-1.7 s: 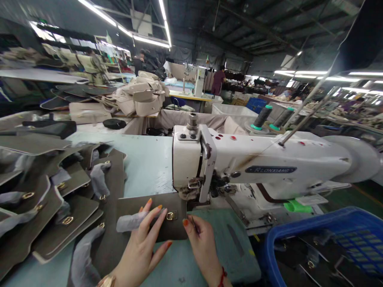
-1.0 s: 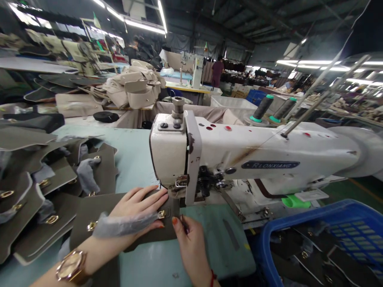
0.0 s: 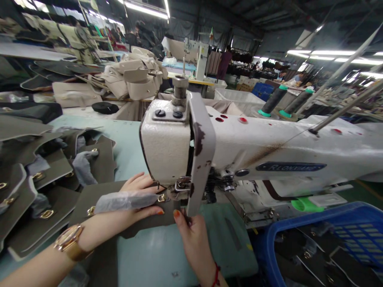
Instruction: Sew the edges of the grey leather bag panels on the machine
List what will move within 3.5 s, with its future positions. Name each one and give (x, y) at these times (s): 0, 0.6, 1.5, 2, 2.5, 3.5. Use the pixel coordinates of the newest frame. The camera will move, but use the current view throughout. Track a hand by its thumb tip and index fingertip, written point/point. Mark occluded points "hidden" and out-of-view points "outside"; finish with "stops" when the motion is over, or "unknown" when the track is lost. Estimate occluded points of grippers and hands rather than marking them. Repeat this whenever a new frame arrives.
grey leather bag panel with wrapped handle: (129, 209) (129, 214) (128, 211) (136, 208) (145, 203) (138, 201)
small dark thread snips: (188, 218) (189, 216) (187, 219) (186, 206) stops
right hand: (176, 210)/(171, 228) (177, 211)/(170, 232) (176, 210)/(171, 232) (177, 201)/(173, 223) (178, 196)/(172, 215) (178, 196)/(174, 215)

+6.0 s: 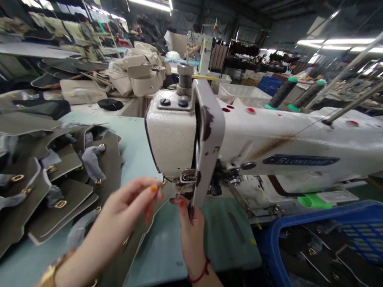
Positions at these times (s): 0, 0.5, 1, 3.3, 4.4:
grey leather bag panel with wrapped handle: (147, 217) (140, 216) (155, 240) (173, 237) (168, 218)
small dark thread snips: (191, 210) (178, 202) (188, 207) (194, 215) hidden
right hand: (181, 201)/(174, 206) (170, 194)/(170, 210) (176, 201)/(177, 211) (179, 209)/(177, 219) (187, 193)/(183, 198)

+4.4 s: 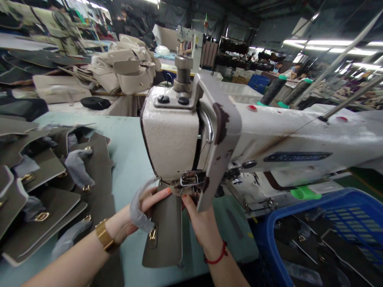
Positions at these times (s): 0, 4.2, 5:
grey leather bag panel with wrapped handle: (166, 222) (163, 213) (165, 210)
small dark thread snips: hidden (195, 216) (188, 210)
right hand: (185, 194)/(181, 199) (183, 208)/(183, 227) (177, 204)/(178, 220)

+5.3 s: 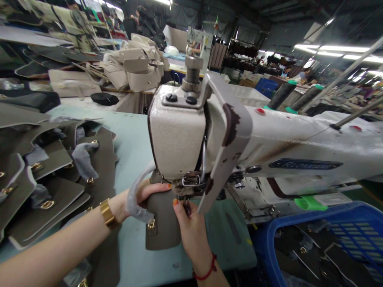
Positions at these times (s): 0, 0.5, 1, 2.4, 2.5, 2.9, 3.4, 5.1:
grey leather bag panel with wrapped handle: (163, 207) (163, 204) (165, 202) (172, 204) (171, 204) (169, 202) (159, 199) (158, 194)
small dark thread snips: (187, 207) (187, 205) (188, 207) (200, 194) (200, 197) (194, 203) (190, 211) (196, 220)
left hand: (167, 190)/(171, 189) (167, 187)/(168, 184) (172, 185)/(174, 185) (178, 189)/(175, 179) (177, 188)/(177, 178) (175, 182)/(165, 180) (158, 185)/(159, 183) (172, 204)/(167, 219)
right hand: (177, 200)/(173, 215) (177, 197)/(173, 214) (176, 201)/(174, 215) (190, 196)/(196, 203) (190, 196)/(196, 203) (182, 197)/(178, 205) (178, 204)/(175, 220) (182, 214)/(179, 226)

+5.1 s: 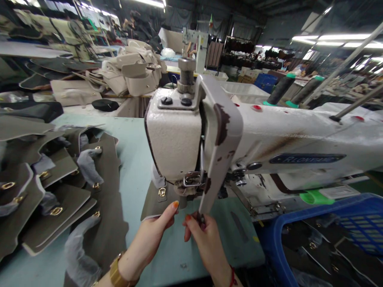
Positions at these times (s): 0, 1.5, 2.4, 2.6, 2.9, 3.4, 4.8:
grey leather bag panel with wrapped handle: (162, 195) (157, 187) (151, 198) (152, 197) (152, 196) (138, 205) (130, 204)
small dark thread snips: (200, 219) (185, 253) (192, 230) (194, 223) (197, 215) (189, 204) (192, 212)
left hand: (176, 205)/(172, 220) (175, 190)/(167, 207) (179, 199)/(185, 201) (169, 225)/(172, 220) (140, 220)/(143, 200) (169, 213)/(176, 189) unknown
right hand: (187, 214)/(185, 227) (184, 247)/(184, 255) (196, 237)/(193, 253) (200, 228)/(194, 243) (187, 205)/(180, 221) (180, 197)/(176, 209) (183, 206)/(175, 230)

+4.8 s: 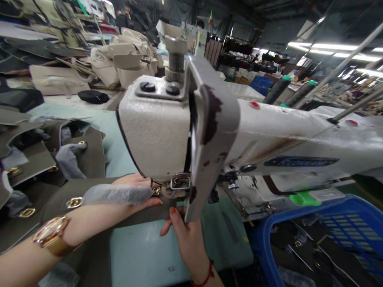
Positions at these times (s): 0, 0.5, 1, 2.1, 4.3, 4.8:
grey leather bag panel with wrapped handle: (114, 206) (124, 204) (134, 201) (123, 200) (121, 239) (132, 246)
small dark thread snips: (182, 214) hidden hidden (181, 232) (167, 206) (170, 208)
right hand: (173, 207)/(163, 232) (173, 195)/(165, 220) (174, 193)/(164, 214) (176, 226)/(174, 241) (159, 197)/(156, 216) (162, 201)/(163, 219)

